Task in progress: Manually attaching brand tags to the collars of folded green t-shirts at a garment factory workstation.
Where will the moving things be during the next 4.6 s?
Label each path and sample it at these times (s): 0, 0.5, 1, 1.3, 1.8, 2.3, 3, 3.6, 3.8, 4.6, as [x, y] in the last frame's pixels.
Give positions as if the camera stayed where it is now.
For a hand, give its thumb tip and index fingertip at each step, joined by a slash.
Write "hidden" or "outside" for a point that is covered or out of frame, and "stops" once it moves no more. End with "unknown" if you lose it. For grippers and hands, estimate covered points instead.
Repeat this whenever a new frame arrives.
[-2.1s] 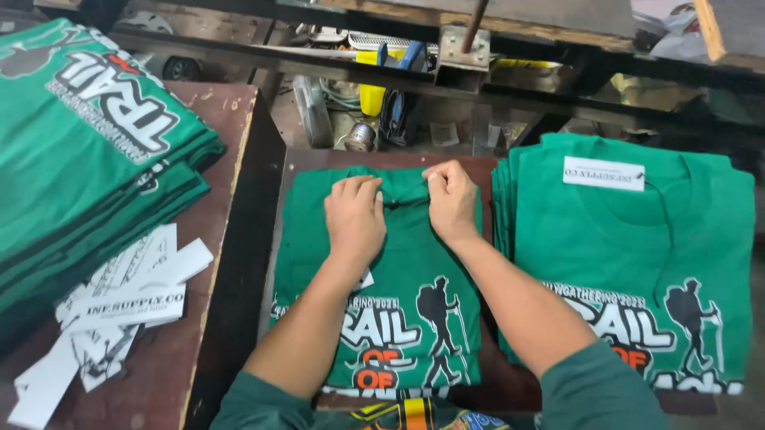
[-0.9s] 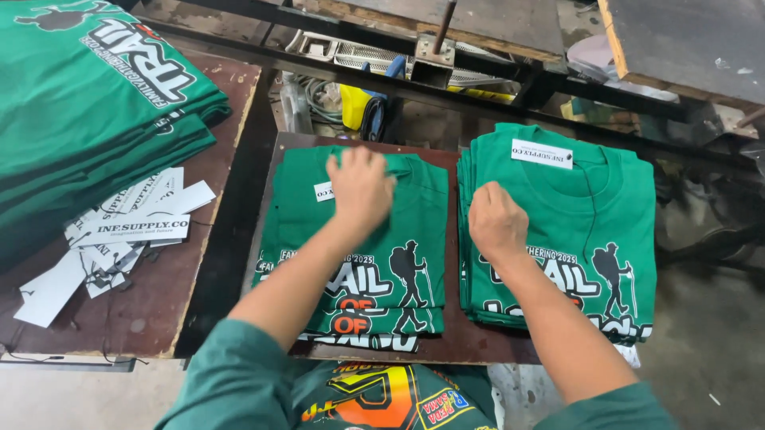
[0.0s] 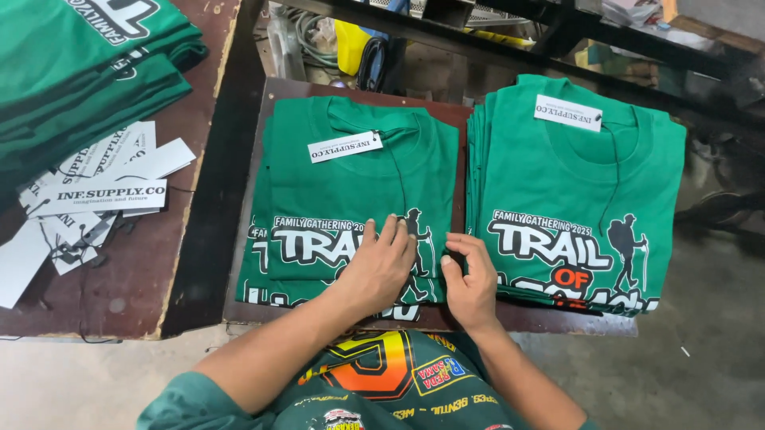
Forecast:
folded green printed t-shirt: [361, 191] [364, 190] [354, 195] [360, 193] [364, 193] [364, 192] [367, 192] [359, 194] [358, 188] [587, 187]
white brand tag with black string: [344, 147] [344, 147] [344, 147] [344, 147] [344, 147] [342, 140] [338, 140] [338, 141] [335, 128] [619, 121]
left hand: [402, 266]/[412, 236] [389, 238]/[402, 218] [385, 278]/[403, 257] [380, 281]/[398, 256] [390, 291]/[400, 246] [396, 251]/[399, 234] [395, 253]/[399, 226] [391, 264]/[395, 237] [399, 245]/[403, 222] [670, 261]/[674, 250]
right hand: [448, 253]/[447, 246] [477, 248]/[459, 248] [430, 180]/[438, 148] [398, 141]/[403, 134] [376, 136]/[371, 118] [469, 149]/[477, 127] [458, 182]/[418, 175] [405, 164]/[425, 145] [403, 142]/[431, 122] [656, 162]/[642, 146]

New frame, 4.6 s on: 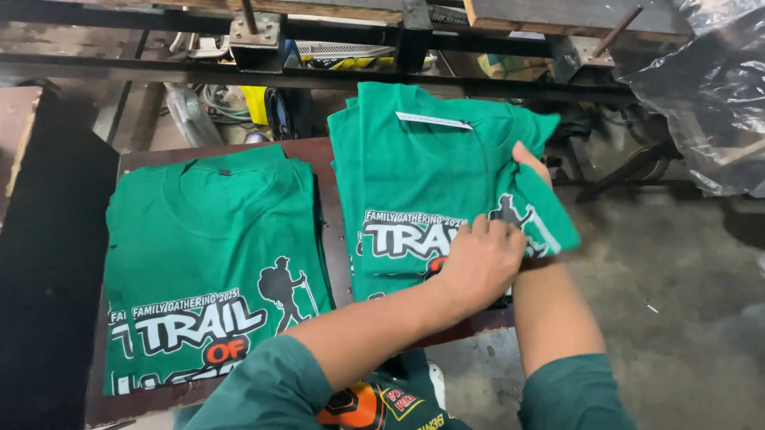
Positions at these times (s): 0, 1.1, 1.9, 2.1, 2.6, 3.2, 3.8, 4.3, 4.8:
folded green printed t-shirt: [448, 185] [450, 189] [414, 185] stops
white brand tag with black string: [433, 121] [417, 131] [440, 160] [436, 167] stops
left hand: [508, 242]/[510, 230] [371, 171]/[349, 171] [423, 210]/[423, 184] [359, 247]/[356, 224] [196, 288]/[150, 257] outside outside outside outside
right hand: [478, 150]/[475, 136] [519, 135]/[499, 126] [449, 205]/[445, 186] [425, 190]/[453, 145] [398, 189]/[420, 141] outside outside outside [29, 248]/[25, 244]

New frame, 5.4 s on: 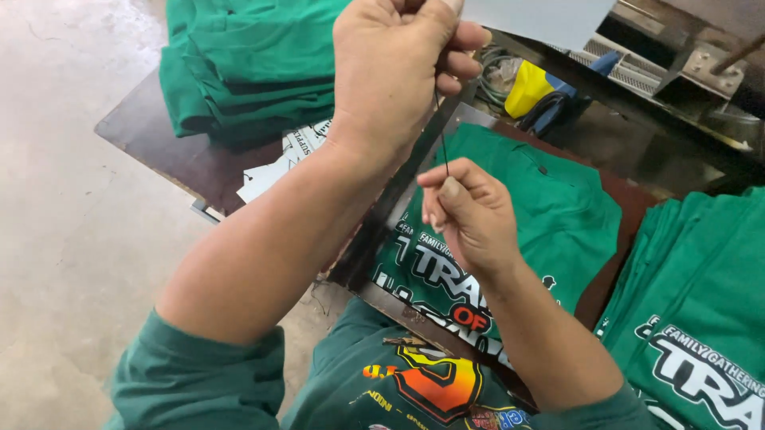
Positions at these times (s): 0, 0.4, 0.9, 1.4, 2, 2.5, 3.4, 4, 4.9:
white brand tag with black string: [532, 17] [565, 97] [558, 134] [470, 203] [464, 208] [471, 186] [458, 213] stops
left hand: outside/[454, 14] [512, 99]/[508, 110] [525, 142]/[522, 146] [451, 230]/[431, 205] [545, 257]/[556, 232] [549, 178]/[548, 181] [537, 163]/[535, 161] [538, 168]/[533, 171] [538, 165]/[536, 164]
right hand: [441, 182]/[422, 182] [542, 224]/[534, 202] [532, 251]/[523, 243] [561, 260]/[559, 249] [560, 244]/[557, 237] [582, 186]/[581, 177] [542, 179]/[549, 175] [552, 166]/[554, 171] [553, 174]/[554, 170]

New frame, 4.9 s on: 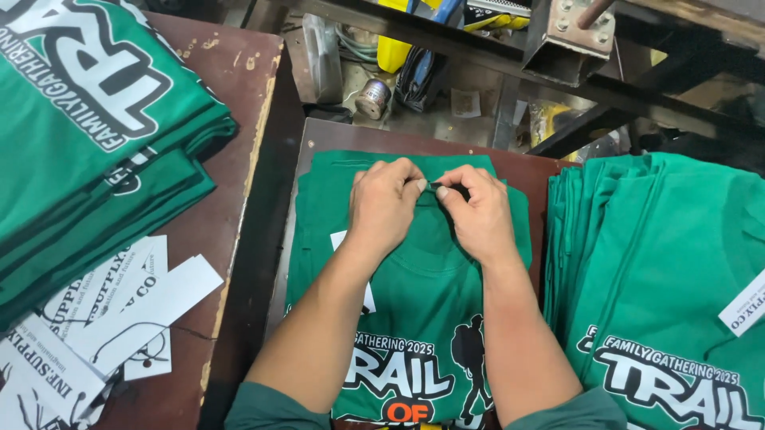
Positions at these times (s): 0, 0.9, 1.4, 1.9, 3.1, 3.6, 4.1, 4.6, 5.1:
white brand tag with black string: [351, 270] [353, 270] [353, 271] [353, 271] [354, 271] [353, 271] [354, 272] [356, 274] [362, 284]

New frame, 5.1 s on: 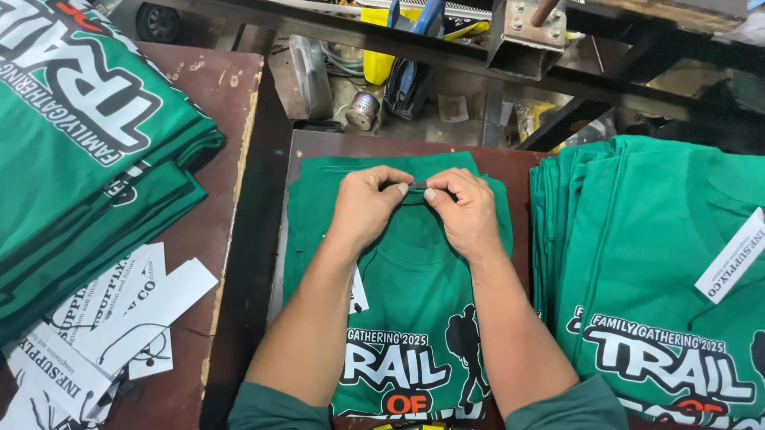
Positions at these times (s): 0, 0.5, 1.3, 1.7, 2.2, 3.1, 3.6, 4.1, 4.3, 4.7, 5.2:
right hand: [425, 188]/[426, 191] [422, 190]/[425, 192] [422, 191]/[425, 191] [421, 191]/[424, 192] [418, 193]/[423, 194] [422, 194]/[423, 193] [422, 193]/[424, 192] [421, 192]/[421, 191] [420, 193]/[420, 191] [421, 191]/[422, 188] [437, 175]/[436, 185]

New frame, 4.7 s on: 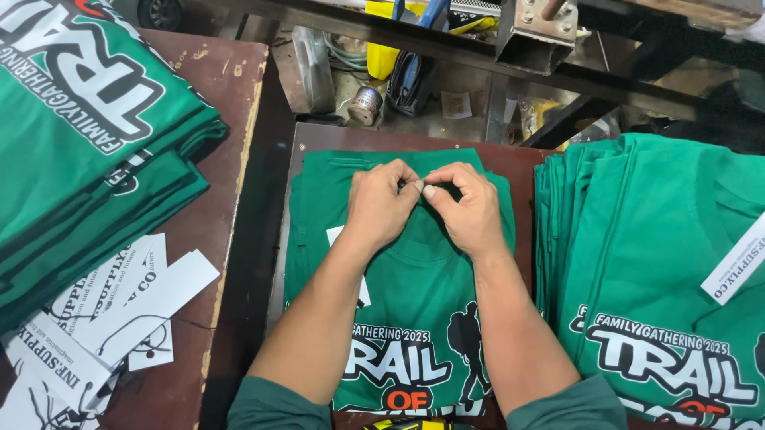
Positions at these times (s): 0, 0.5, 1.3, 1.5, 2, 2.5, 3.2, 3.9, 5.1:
white brand tag with black string: [348, 266] [348, 266] [329, 249] [339, 252] [405, 232] [401, 223] [398, 212] stops
left hand: [415, 186]/[415, 188] [418, 185]/[417, 182] [414, 186]/[412, 183] [416, 172]/[408, 166] [403, 149]/[401, 147] [448, 145]/[445, 144] [401, 247]/[384, 215] [412, 212]/[374, 172] [471, 416]/[491, 383]
right hand: [426, 187]/[428, 184] [443, 171]/[442, 181] [467, 171]/[468, 177] [485, 175]/[490, 181] [598, 193]/[598, 206] [591, 205]/[588, 218] [452, 241]/[452, 208] [462, 242]/[493, 203] [489, 216]/[500, 223]

